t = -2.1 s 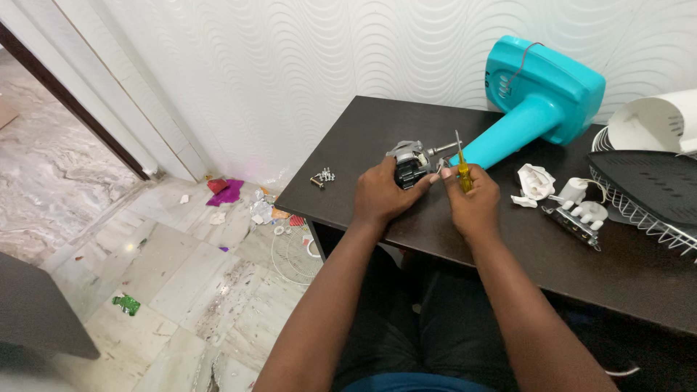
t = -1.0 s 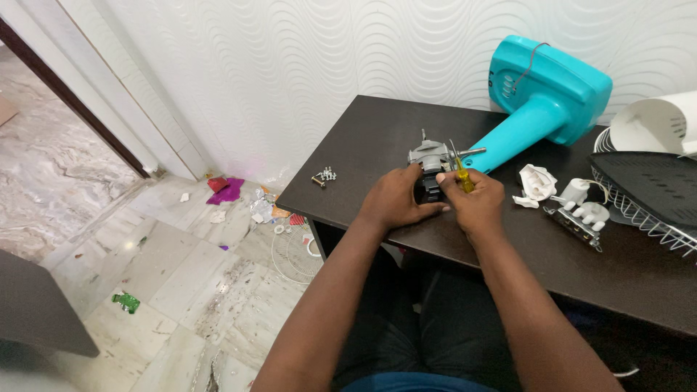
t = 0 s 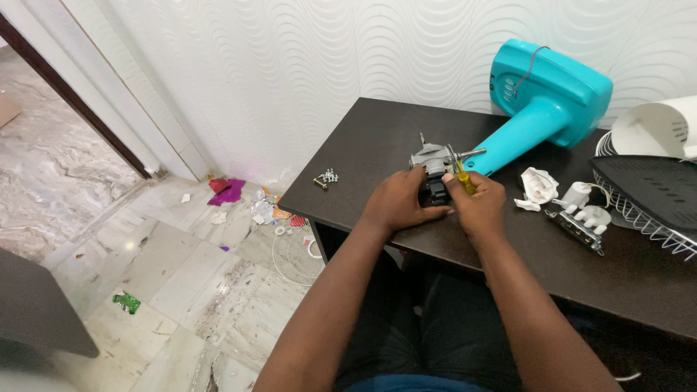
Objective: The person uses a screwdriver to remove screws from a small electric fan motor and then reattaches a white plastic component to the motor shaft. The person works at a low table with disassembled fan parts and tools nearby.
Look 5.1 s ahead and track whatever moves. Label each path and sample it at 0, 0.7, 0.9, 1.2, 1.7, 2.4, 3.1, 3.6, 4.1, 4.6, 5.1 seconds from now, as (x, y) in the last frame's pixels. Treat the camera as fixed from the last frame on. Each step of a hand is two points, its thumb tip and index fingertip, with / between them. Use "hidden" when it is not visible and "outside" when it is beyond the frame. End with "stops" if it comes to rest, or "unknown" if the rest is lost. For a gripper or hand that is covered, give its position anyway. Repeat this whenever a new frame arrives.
grey fan motor with black gearbox: (433, 173) (433, 170) (432, 171) (432, 171) (431, 169) (431, 170) (426, 167) (413, 154) stops
left hand: (450, 212)/(421, 183) (447, 212)/(421, 181) (444, 212)/(420, 185) (447, 211)/(421, 184) (445, 210)/(421, 182) (446, 210)/(420, 183) (446, 202)/(415, 179) (435, 185)/(402, 169) stops
right hand: (446, 175)/(446, 186) (448, 178)/(451, 184) (443, 180)/(449, 184) (444, 175)/(452, 187) (444, 176)/(451, 179) (446, 176)/(453, 178) (455, 178)/(465, 173) (450, 179)/(458, 177) (446, 183)/(455, 175) (442, 181)/(452, 176) (442, 180)/(458, 175)

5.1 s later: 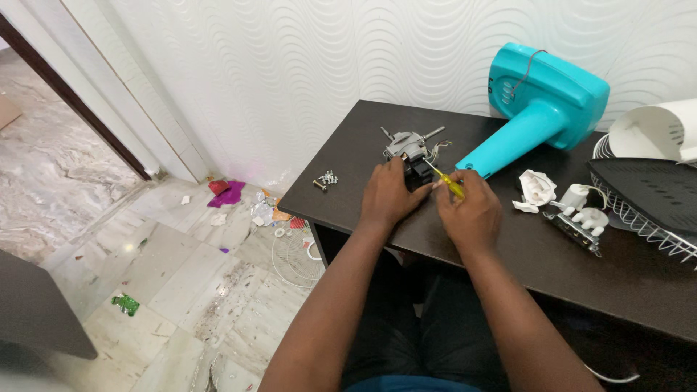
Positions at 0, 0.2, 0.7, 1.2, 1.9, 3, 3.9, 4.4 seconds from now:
right hand: (441, 182)/(456, 177) (445, 174)/(458, 181) (448, 174)/(460, 180) (450, 174)/(461, 182) (449, 182)/(461, 171) (450, 183)/(460, 165) (455, 174)/(477, 166) (450, 179)/(465, 164)

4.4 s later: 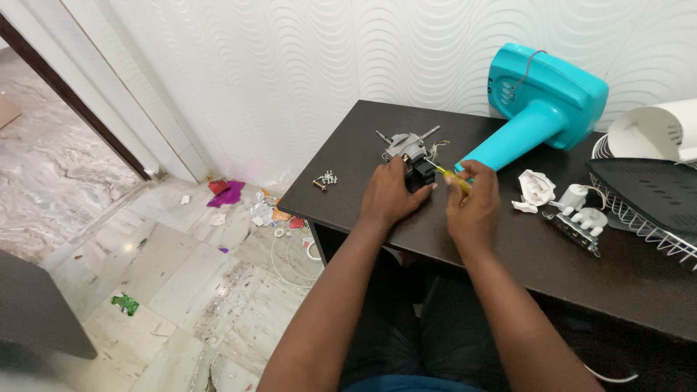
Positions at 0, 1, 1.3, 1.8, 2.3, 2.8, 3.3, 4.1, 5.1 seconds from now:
right hand: (451, 179)/(466, 164) (450, 179)/(466, 163) (455, 175)/(473, 165) (458, 174)/(475, 168) (454, 175)/(468, 167) (452, 180)/(463, 171) (450, 182)/(466, 170) (445, 184)/(458, 178) (436, 182)/(447, 184)

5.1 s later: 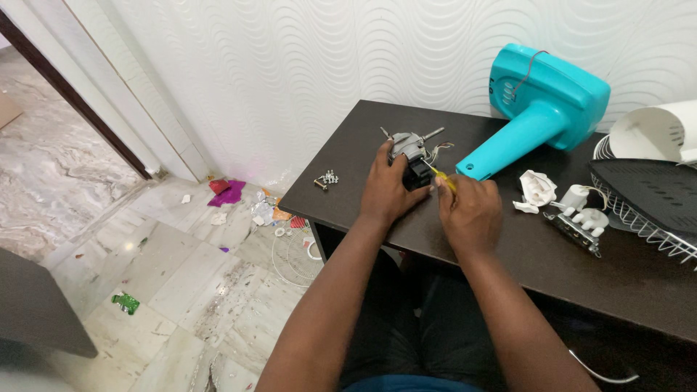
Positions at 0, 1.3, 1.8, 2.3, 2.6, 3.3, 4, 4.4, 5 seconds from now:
left hand: (429, 190)/(406, 157) (430, 190)/(410, 157) (430, 189)/(406, 153) (430, 192)/(403, 159) (426, 194)/(403, 160) (328, 155)/(329, 149) (329, 169)/(326, 172) (329, 171)/(327, 173) (328, 157)/(327, 159)

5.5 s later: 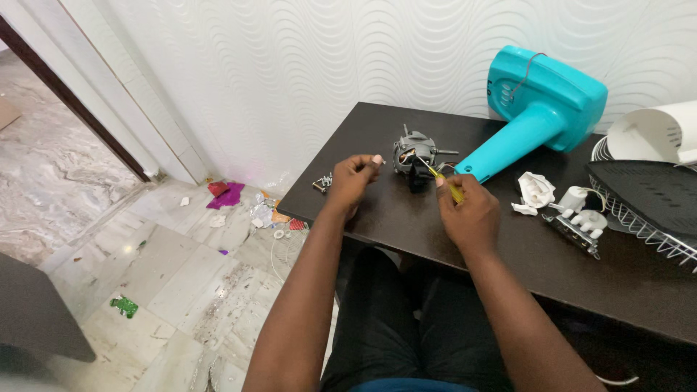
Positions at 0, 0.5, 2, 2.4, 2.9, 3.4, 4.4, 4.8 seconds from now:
grey fan motor with black gearbox: (415, 159) (418, 156) (427, 170) stops
yellow screwdriver: (441, 180) (446, 165) (457, 168) (459, 174) stops
small silver screw: (383, 162) (416, 176) hidden hidden hidden hidden hidden hidden
left hand: (379, 157)/(380, 163) (412, 171)/(409, 181) (437, 207)/(418, 180) (446, 216)/(423, 186) (447, 216)/(423, 188) (446, 215)/(422, 188) (442, 205)/(430, 182) (440, 197)/(431, 178)
right hand: (438, 180)/(450, 184) (444, 186)/(438, 171) (440, 186)/(446, 181) (443, 186)/(448, 186) stops

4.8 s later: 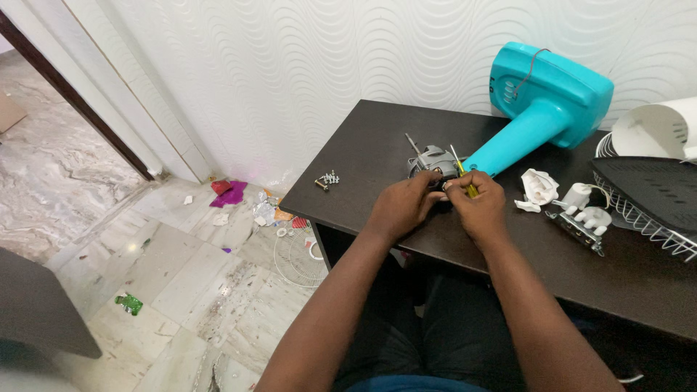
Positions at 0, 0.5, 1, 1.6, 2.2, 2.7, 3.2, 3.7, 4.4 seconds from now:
grey fan motor with black gearbox: (435, 170) (434, 167) (434, 166) (436, 170) (423, 160) (422, 159) (434, 167) stops
yellow screwdriver: (463, 172) (463, 172) (461, 171) (478, 171) (477, 169) (477, 170) (473, 171) stops
left hand: (444, 195)/(434, 176) (439, 191)/(441, 183) (438, 187)/(440, 178) (434, 184)/(426, 179) (418, 170)/(409, 176) (416, 169)/(406, 178) (435, 183)/(423, 185) stops
right hand: (449, 186)/(451, 189) (450, 185)/(450, 185) (447, 185)/(446, 179) (459, 173)/(462, 176) (458, 173)/(461, 177) (458, 172)/(462, 176) (451, 179)/(456, 178) (451, 182)/(454, 180) (448, 183)/(450, 181)

